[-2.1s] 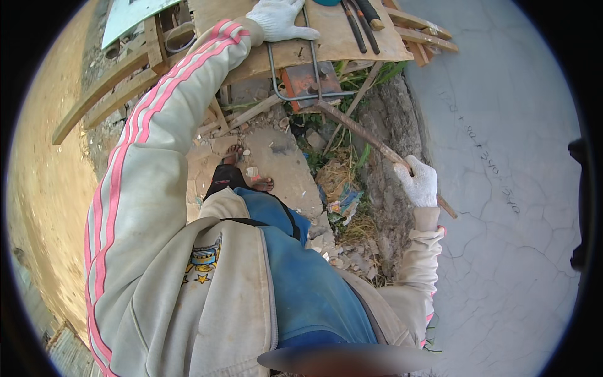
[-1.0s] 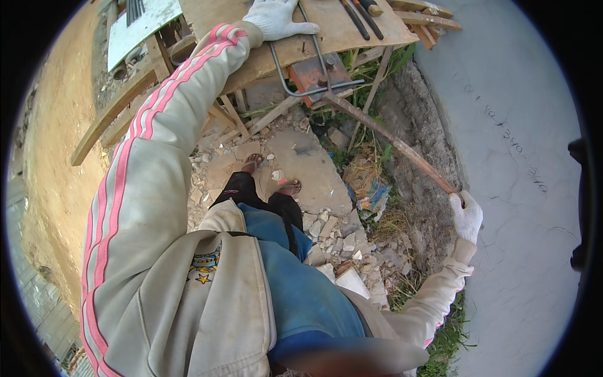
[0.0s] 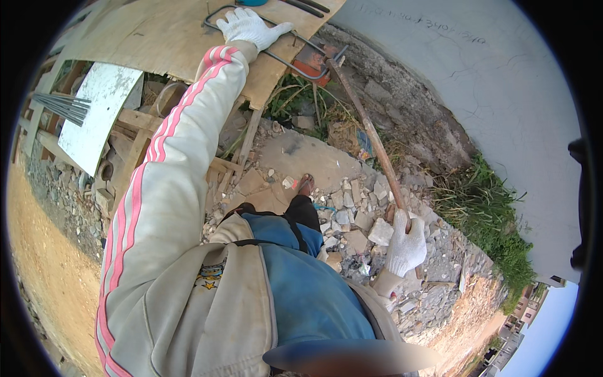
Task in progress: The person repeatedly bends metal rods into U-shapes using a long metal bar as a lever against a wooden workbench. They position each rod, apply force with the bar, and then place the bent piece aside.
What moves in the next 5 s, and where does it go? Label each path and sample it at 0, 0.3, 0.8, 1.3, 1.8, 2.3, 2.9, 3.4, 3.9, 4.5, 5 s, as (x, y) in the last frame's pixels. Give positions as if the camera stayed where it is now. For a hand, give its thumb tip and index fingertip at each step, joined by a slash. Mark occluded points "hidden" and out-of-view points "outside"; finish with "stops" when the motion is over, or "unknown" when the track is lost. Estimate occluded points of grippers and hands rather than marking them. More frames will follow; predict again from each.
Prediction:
long rusty metal bending bar: (377, 143) (386, 138) (389, 137) (383, 155) (341, 172) (336, 173) (331, 188) (308, 183) (306, 174) (302, 165) (290, 166)
left hand: (289, 29)/(244, 9) (292, 27)/(245, 10) (290, 27)/(244, 9) (289, 27)/(246, 6) (294, 27)/(249, 8) (296, 29)/(252, 8) (294, 30)/(251, 9) (295, 29)/(253, 8) (293, 28)/(251, 8) (293, 27)/(266, 9) unknown
right hand: (403, 211)/(411, 225) (419, 210)/(425, 211) (428, 214)/(429, 216) (417, 251)/(411, 256) (332, 280)/(326, 288) (325, 280)/(318, 287) (329, 300)/(315, 302) (292, 291)/(278, 296) (280, 280)/(266, 288) (247, 257)/(249, 264) (223, 259)/(225, 267)

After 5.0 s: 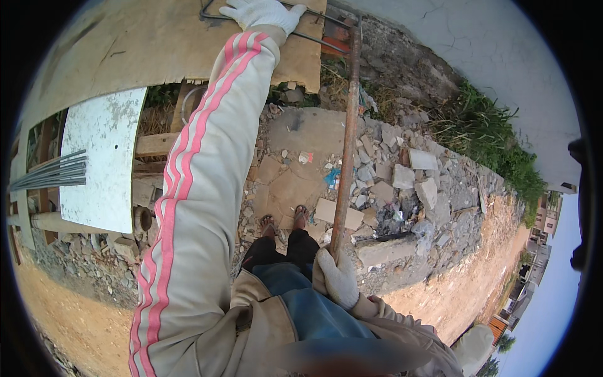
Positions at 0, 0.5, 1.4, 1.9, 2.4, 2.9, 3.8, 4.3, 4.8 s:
long rusty metal bending bar: (350, 141) (314, 135) (432, 118) (353, 17) (381, 23) (380, 29) (422, 53) (423, 33) (413, 21)
gray metal rod bent into a rectangular loop: hidden hidden (279, 21) (249, 37) (295, 1) outside (386, 23) outside outside
right hand: (316, 253)/(319, 259) (254, 240)/(256, 252) (399, 164)/(401, 169) (348, 22)/(351, 30) (368, 16)/(367, 19) (369, 38)/(359, 36) (411, 67)/(401, 67) (415, 39)/(400, 35) (404, 23)/(391, 21)

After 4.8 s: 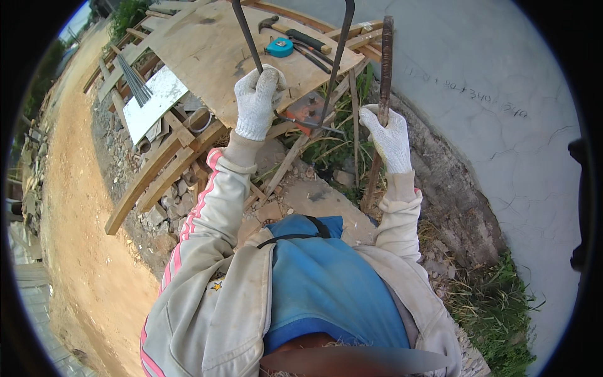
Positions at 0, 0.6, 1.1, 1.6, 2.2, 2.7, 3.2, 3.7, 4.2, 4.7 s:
long rusty metal bending bar: (383, 115) (338, 116) (332, 111) (330, 110) (333, 117) (336, 119) (378, 166) (352, 179) (324, 149) (341, 155)
gray metal rod bent into a rectangular loop: (297, 61) (248, 131) (256, 150) (259, 142) (260, 144) (261, 142) (272, 148) (272, 147) stops
left hand: (268, 66)/(282, 83) (269, 91)/(279, 87) (214, 164)/(227, 163) (199, 177)/(212, 182) (199, 171)/(210, 178) (201, 170)/(211, 176) (207, 170)/(217, 176) (208, 165)/(217, 175) stops
right hand: (359, 112)/(360, 111) (318, 116)/(325, 123) (315, 114)/(317, 113) (318, 111)/(325, 119) (321, 117)/(327, 126) (323, 118)/(330, 127) (372, 171)/(377, 171) (350, 189)/(358, 189) (321, 149)/(321, 160) (338, 158)/(336, 166)

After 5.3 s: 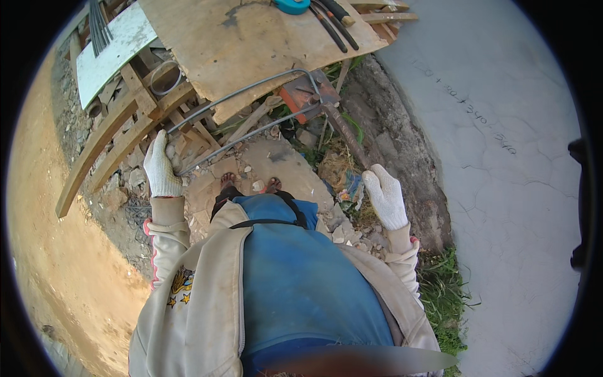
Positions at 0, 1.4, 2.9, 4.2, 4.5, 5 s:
long rusty metal bending bar: (364, 163) (381, 134) (364, 162) (339, 193) (338, 190) (347, 183)
left hand: (162, 132)/(168, 136) (157, 129)/(158, 134) (163, 128)/(168, 132) (181, 117)/(190, 129) (183, 114)/(192, 126) (186, 120)/(195, 134)
right hand: (364, 174)/(368, 181) (375, 135)/(386, 137) (397, 212)/(403, 219) (332, 267)/(340, 271) (329, 261)/(336, 263) (343, 264)/(350, 268)

